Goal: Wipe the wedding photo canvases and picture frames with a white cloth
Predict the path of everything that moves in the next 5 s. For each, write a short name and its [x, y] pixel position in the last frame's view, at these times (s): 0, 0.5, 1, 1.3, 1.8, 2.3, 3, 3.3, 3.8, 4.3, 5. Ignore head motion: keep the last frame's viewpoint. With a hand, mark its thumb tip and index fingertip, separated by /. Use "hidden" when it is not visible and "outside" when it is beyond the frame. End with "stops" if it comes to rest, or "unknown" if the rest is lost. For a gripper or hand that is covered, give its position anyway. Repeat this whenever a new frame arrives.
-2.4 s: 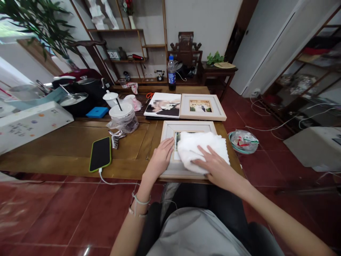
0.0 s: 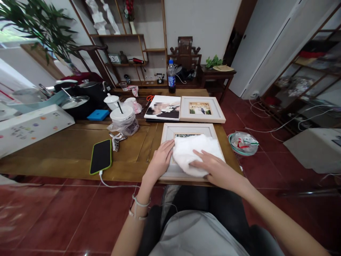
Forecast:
white cloth: [196, 152] [196, 131] [197, 172] [197, 155] [177, 130] [211, 132] [189, 158] [204, 158] [243, 128] [206, 127] [205, 162]
right hand: [213, 172]/[190, 164] [200, 146]/[183, 143] [218, 193]/[189, 192] [211, 177]/[188, 168] [192, 142]/[171, 138] [228, 144]/[209, 137] [186, 177]/[173, 172] [210, 175]/[193, 175] [257, 140]/[242, 129] [212, 142]/[197, 135] [230, 186]/[200, 173]

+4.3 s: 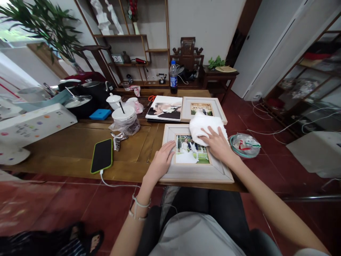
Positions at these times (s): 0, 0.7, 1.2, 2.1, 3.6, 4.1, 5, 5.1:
white cloth: [207, 129] [206, 163] [206, 122] [202, 153] [210, 128] [206, 136] [211, 127] [212, 119]
right hand: [213, 143]/[198, 137] [231, 189]/[201, 175] [216, 137]/[203, 126] [226, 174]/[199, 164] [222, 147]/[206, 134] [214, 153]/[195, 146] [219, 142]/[208, 130] [216, 137]/[204, 126]

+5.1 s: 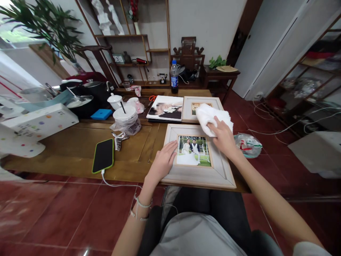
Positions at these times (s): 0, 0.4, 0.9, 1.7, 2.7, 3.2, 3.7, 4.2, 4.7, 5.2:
white cloth: [213, 119] [202, 148] [203, 160] [208, 169] [201, 129] [198, 143] [195, 191] [204, 118] [189, 146] [215, 167]
left hand: [176, 153]/[180, 144] [176, 153]/[180, 144] [176, 153]/[180, 144] [176, 153]/[180, 144] [176, 153]/[180, 144] [176, 153]/[180, 144] [175, 153]/[180, 144] [176, 152]/[180, 144] [167, 148]/[171, 144] [170, 150]/[164, 139]
right hand: [217, 137]/[205, 126] [213, 166]/[193, 163] [222, 184]/[197, 171] [222, 196]/[194, 180] [204, 143]/[187, 138] [202, 161]/[184, 155] [219, 218]/[183, 218] [216, 134]/[201, 121] [192, 166]/[177, 163] [245, 190]/[218, 187]

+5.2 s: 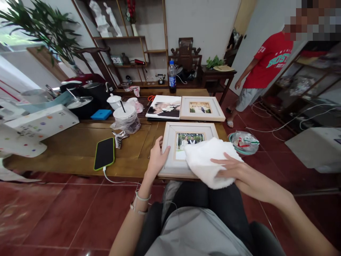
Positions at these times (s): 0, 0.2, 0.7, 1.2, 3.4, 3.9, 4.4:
white cloth: [212, 161] [215, 156] [219, 160] [231, 164] stops
picture frame with green garden wedding photo: [190, 146] [191, 146] [188, 147] [166, 135] hidden hidden [244, 105]
picture frame with golden arch wedding photo: [200, 107] [200, 107] [200, 107] [200, 107] [203, 104] [203, 90] [172, 141]
left hand: [169, 146]/[163, 136] [171, 146]/[166, 140] [165, 144]/[162, 146] [134, 143]/[135, 139] [197, 109]/[194, 110] [188, 106]/[186, 103] [145, 163]/[146, 155]
right hand: [240, 181]/[215, 179] [238, 178]/[219, 175] [236, 177]/[225, 179] [234, 187]/[218, 183] unknown

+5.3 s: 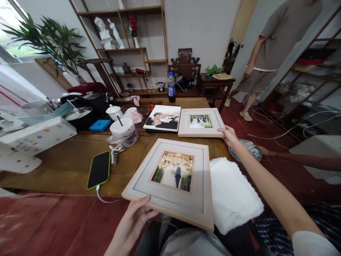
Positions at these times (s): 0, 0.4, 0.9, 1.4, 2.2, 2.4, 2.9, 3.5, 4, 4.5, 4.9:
white cloth: [233, 193] [233, 193] [233, 195] [237, 198] [218, 180] [217, 179] [214, 172] [232, 161] [221, 166] stops
picture frame with golden arch wedding photo: [173, 171] [174, 170] [174, 170] [175, 168] [185, 166] [185, 165] [186, 165] [189, 162] stops
left hand: [151, 199]/[149, 193] [153, 198]/[151, 188] [153, 197]/[151, 190] [154, 195]/[153, 188] [172, 192]/[168, 185] [170, 194]/[170, 191] [173, 194]/[173, 193] [179, 197]/[187, 218] [168, 167]/[170, 154] [165, 167]/[176, 157] [169, 165]/[173, 154]
right hand: [220, 124]/[218, 124] [217, 126]/[217, 121] [227, 161]/[230, 156] [243, 185]/[248, 187] [231, 164]/[238, 154] [229, 186]/[235, 176] [200, 201]/[208, 198] [236, 172]/[226, 161] [229, 182]/[221, 184] [228, 178]/[221, 181] [230, 183]/[225, 185]

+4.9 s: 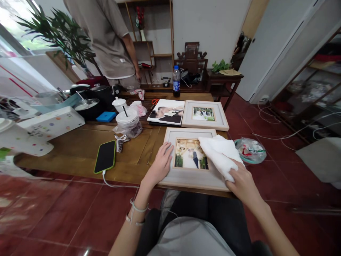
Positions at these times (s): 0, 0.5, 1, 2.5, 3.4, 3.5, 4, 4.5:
white cloth: [221, 155] [213, 134] [213, 141] [201, 171] [204, 188] [199, 184] [209, 143] [208, 170]
right hand: [231, 176]/[226, 178] [218, 147]/[206, 143] [213, 155]/[202, 150] [219, 198]/[198, 190] [225, 213]/[196, 207] [222, 207]/[194, 200] [216, 160]/[199, 153] [231, 197]/[204, 184]

